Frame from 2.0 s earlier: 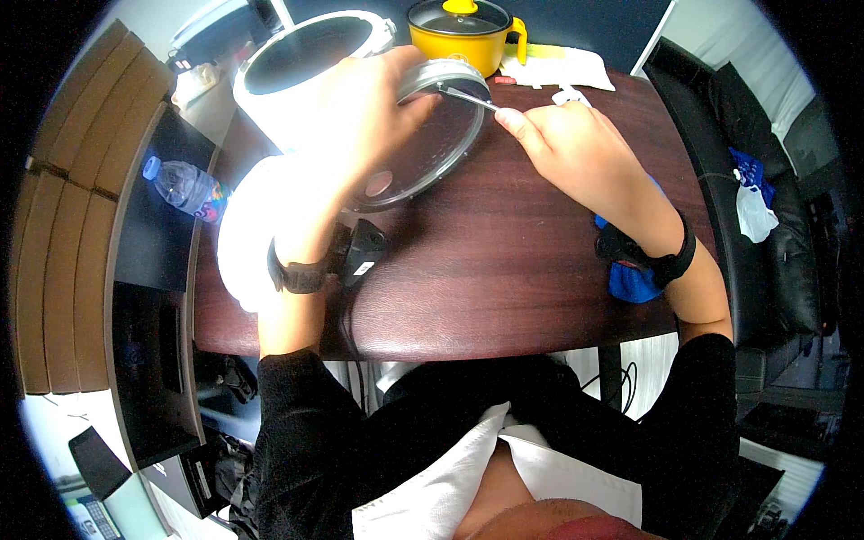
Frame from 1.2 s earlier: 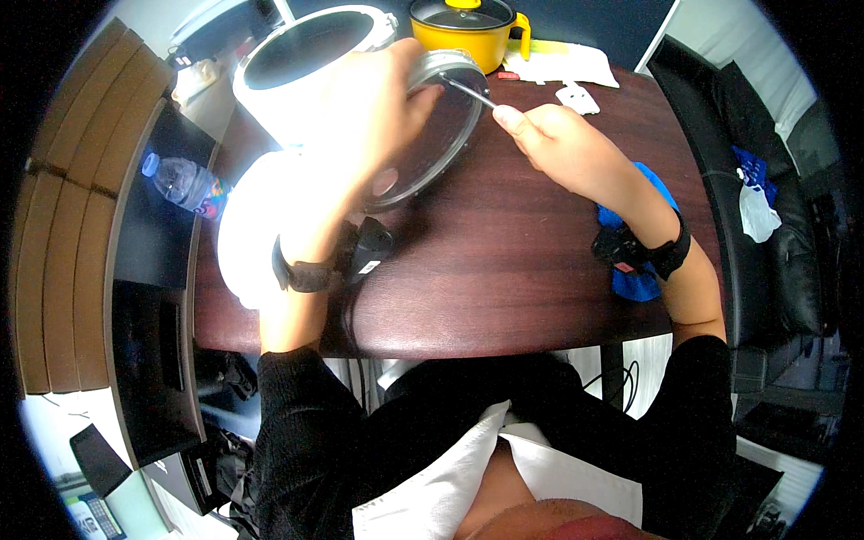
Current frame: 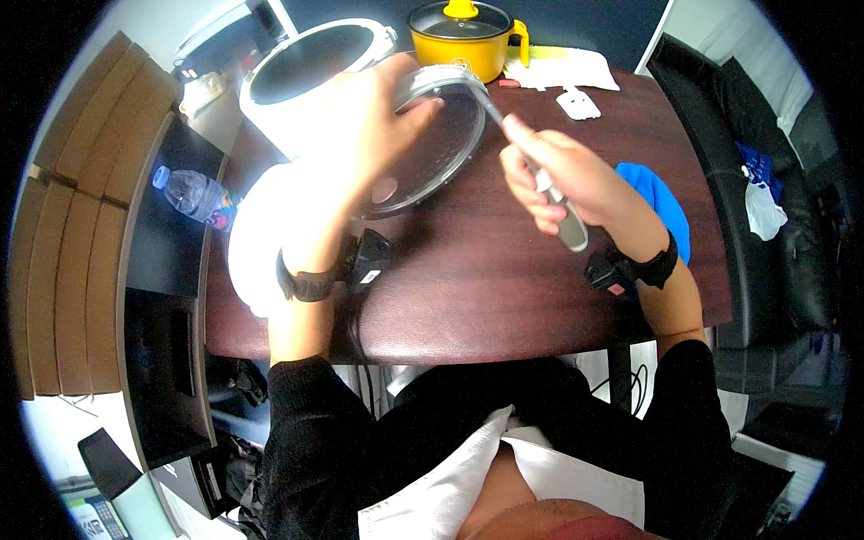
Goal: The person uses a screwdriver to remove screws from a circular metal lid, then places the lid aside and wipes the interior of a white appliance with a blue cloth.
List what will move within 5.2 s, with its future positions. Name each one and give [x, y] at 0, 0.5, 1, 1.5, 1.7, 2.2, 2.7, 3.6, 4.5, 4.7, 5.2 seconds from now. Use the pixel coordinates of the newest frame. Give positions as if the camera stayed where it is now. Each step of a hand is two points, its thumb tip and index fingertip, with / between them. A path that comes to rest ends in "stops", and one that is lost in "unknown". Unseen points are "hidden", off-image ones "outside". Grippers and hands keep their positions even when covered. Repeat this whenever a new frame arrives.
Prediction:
round perforated metal lid: [421, 146] [431, 139] [423, 123] [429, 125] [434, 118] [432, 119] [425, 131] [428, 132] [430, 136] stops
gray-handled screwdriver: [533, 167] [514, 70] [511, 73] [517, 70] [518, 70] [527, 67] [513, 74] [507, 98] stops
left hand: [436, 100]/[406, 68] [452, 104]/[415, 77] [408, 97]/[380, 77] [424, 94]/[394, 74] [402, 103]/[372, 86] [421, 91]/[391, 71] [439, 92]/[400, 75] [443, 93]/[413, 68] stops
right hand: [506, 115]/[534, 182] [459, 64]/[462, 70] [468, 86]/[468, 76] [465, 80]/[475, 71] [475, 75]/[483, 68] [483, 71]/[488, 61] [506, 79]/[530, 92] [503, 104]/[536, 120] [510, 106]/[532, 110] [512, 107]/[534, 111] [513, 108]/[544, 116]

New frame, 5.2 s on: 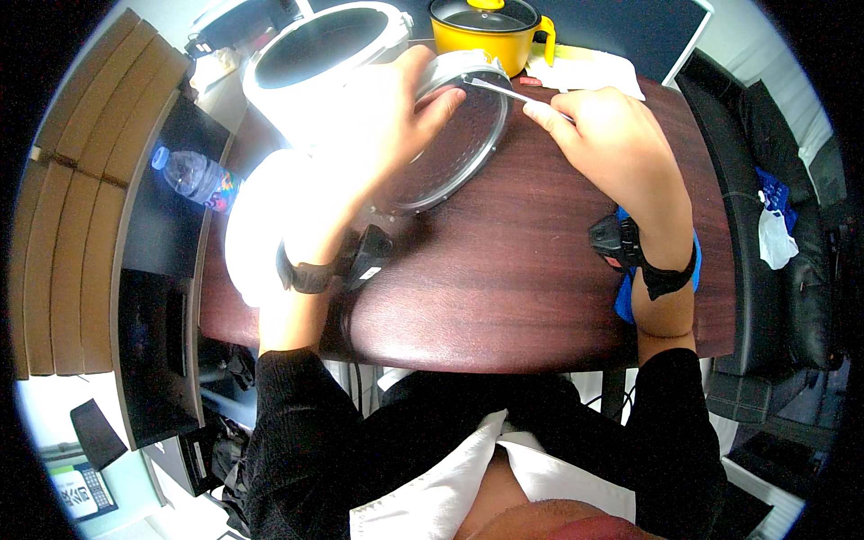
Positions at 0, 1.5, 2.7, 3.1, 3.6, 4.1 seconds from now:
round perforated metal lid: [443, 138] [453, 144] [436, 133] [454, 118] [414, 138] [418, 136]
gray-handled screwdriver: [535, 104] [534, 178] [522, 79] [545, 79] [516, 86] [503, 97]
left hand: [460, 96]/[428, 60] [460, 95]/[434, 61] [415, 50]/[421, 63] [410, 117]/[400, 78] [432, 88]/[394, 59] [429, 84]/[394, 48]
right hand: [532, 114]/[565, 125] [510, 120]/[541, 180] [471, 71]/[485, 73] [503, 58]/[514, 75] [503, 89]/[537, 114] [494, 104]/[522, 121]

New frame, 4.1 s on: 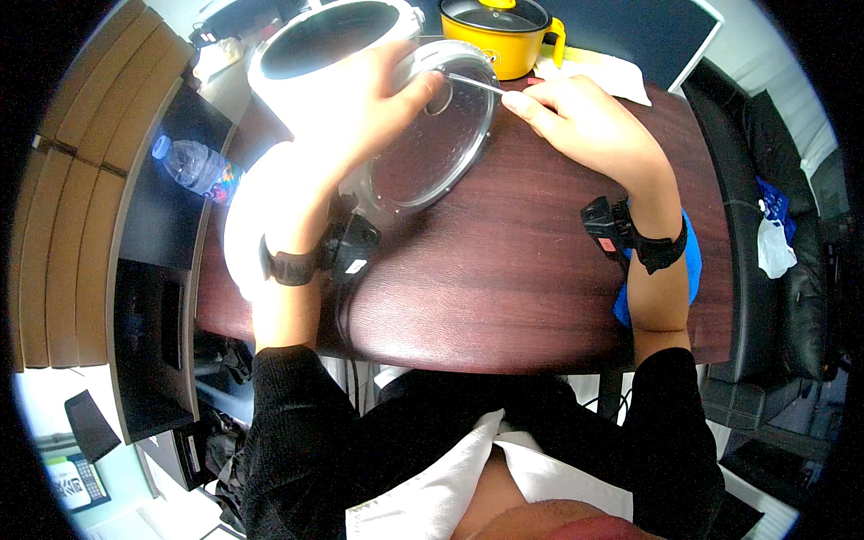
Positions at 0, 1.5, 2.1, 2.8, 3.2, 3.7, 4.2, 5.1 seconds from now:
round perforated metal lid: [425, 132] [444, 147] [452, 152] [459, 139] [469, 115] [504, 149] [523, 166] [523, 166]
gray-handled screwdriver: [513, 97] [533, 82] [541, 87] [607, 134] [584, 136] [589, 144] stops
left hand: [438, 81]/[403, 43] [458, 100]/[441, 48] [463, 99]/[450, 47] [495, 104]/[451, 64] [438, 48]/[421, 52] [456, 120]/[439, 108] [396, 190]/[382, 178] [315, 232]/[309, 229]
right hand: [504, 104]/[531, 122] [532, 90]/[578, 92] [535, 90]/[579, 102] [590, 86]/[592, 127] [576, 90]/[559, 109] [561, 113]/[557, 131] [564, 118]/[574, 145] [567, 125]/[579, 151]

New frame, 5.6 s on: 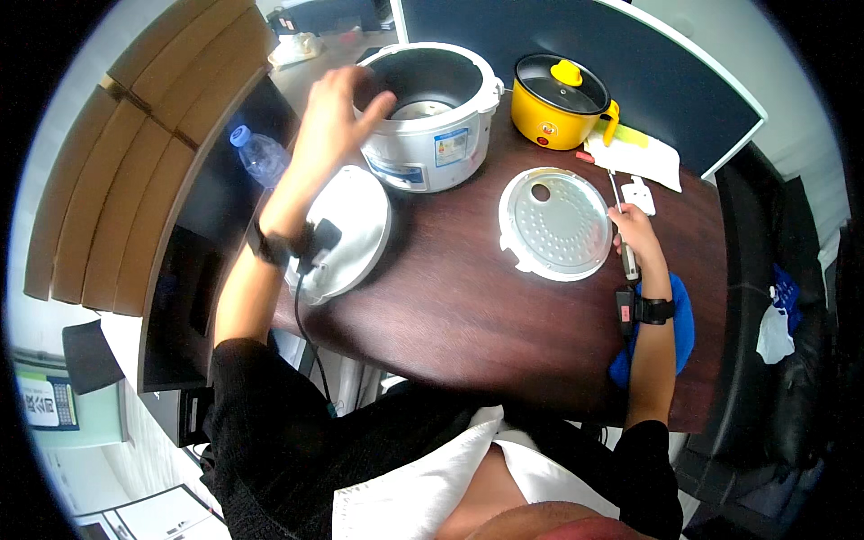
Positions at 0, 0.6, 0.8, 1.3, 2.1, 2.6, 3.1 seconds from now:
white rice cooker body: [427, 115] [446, 110] [468, 113] [483, 138] [498, 168] stops
blue cloth: [671, 329] [671, 329] [671, 329] [666, 360] [613, 297] [608, 283] [607, 290]
left hand: [387, 100]/[363, 73] [379, 89]/[378, 73] [398, 85]/[395, 56] [421, 95]/[413, 55] [433, 112]/[448, 60] [426, 120]/[441, 57] [426, 116]/[441, 57]
right hand: [608, 210]/[612, 212] [649, 249]/[679, 238] [647, 269]/[676, 258] [676, 303]/[682, 286] [587, 208]/[583, 192] [592, 188]/[586, 171] [592, 213]/[587, 196]

